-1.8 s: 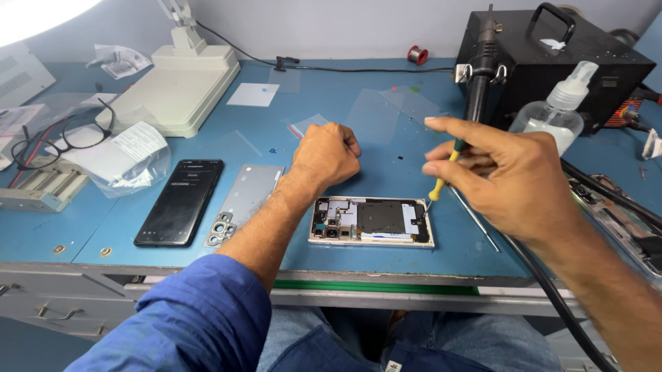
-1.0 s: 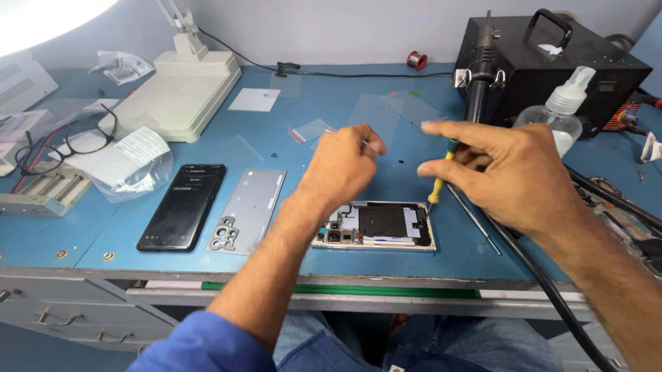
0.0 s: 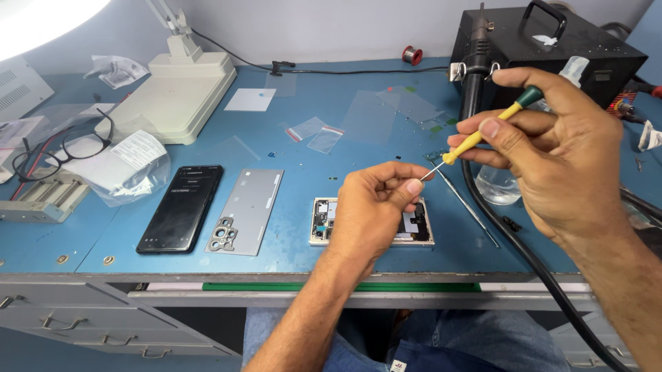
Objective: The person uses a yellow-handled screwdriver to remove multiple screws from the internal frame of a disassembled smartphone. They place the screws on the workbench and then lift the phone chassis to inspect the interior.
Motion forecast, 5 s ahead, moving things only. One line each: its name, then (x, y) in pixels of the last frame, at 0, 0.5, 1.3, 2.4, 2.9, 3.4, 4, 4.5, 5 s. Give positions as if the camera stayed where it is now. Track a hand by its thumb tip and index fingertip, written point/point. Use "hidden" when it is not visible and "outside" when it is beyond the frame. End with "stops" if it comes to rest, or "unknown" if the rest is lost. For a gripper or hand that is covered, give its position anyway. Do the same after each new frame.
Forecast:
yellow screwdriver with green cap: (478, 135) (467, 158) (446, 194) (443, 196) (442, 197) (484, 150) (467, 169) (444, 198) (437, 201)
left hand: (424, 184)/(432, 175) (429, 210)/(432, 197) (413, 229)/(427, 213) (346, 155)/(352, 155) (397, 161)/(406, 158) (426, 196)/(444, 189) (426, 215)/(436, 204) (399, 235)/(416, 212) (398, 218)/(407, 201)
right hand: (491, 118)/(493, 77) (473, 149)/(462, 110) (451, 191)/(429, 156) (440, 183)/(421, 135) (442, 187)/(422, 141) (497, 127)/(497, 84) (474, 156)/(462, 116) (451, 187)/(430, 156) (430, 193)/(418, 151)

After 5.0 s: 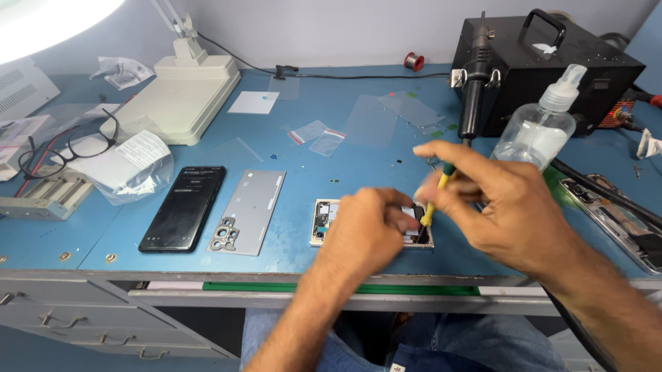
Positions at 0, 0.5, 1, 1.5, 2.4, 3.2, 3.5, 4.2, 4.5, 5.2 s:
yellow screwdriver with green cap: (433, 200) (433, 200) (430, 203) (427, 173) (367, 151) stops
opened smartphone chassis: (372, 223) (372, 223) (366, 221) (367, 223) (363, 196) (373, 147) (370, 145) stops
left hand: (396, 218)/(405, 203) (338, 237)/(326, 149) (324, 257)/(319, 158) (321, 258)/(316, 160) (337, 221)/(285, 106) (389, 217)/(331, 145) (383, 214)/(324, 134) (382, 211)/(330, 131) (381, 213)/(331, 130) (380, 222)/(336, 127)
right hand: (427, 194)/(416, 152) (434, 187)/(421, 142) (428, 190)/(414, 149) (393, 150)/(389, 115) (364, 227)/(355, 183) (397, 120)/(340, 138) (391, 119)/(336, 132) (391, 119)/(338, 132) (390, 119)/(338, 131) (397, 118)/(341, 126)

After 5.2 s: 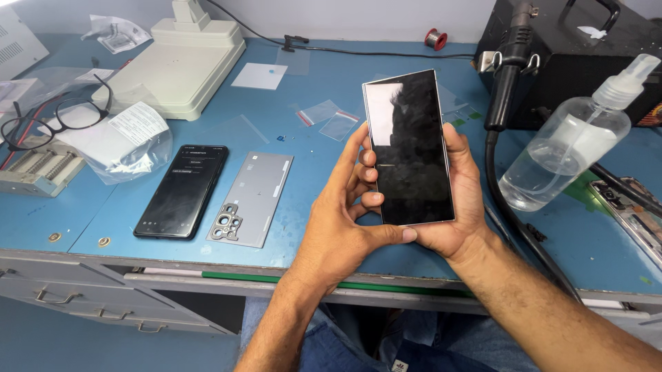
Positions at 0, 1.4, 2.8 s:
opened smartphone chassis: (409, 148) (411, 150) (371, 199)
left hand: (417, 245)/(369, 128) (419, 248)/(369, 126) (265, 161)/(274, 148)
right hand: (445, 122)/(376, 128) (448, 124)/(380, 126) (355, 228)/(362, 155)

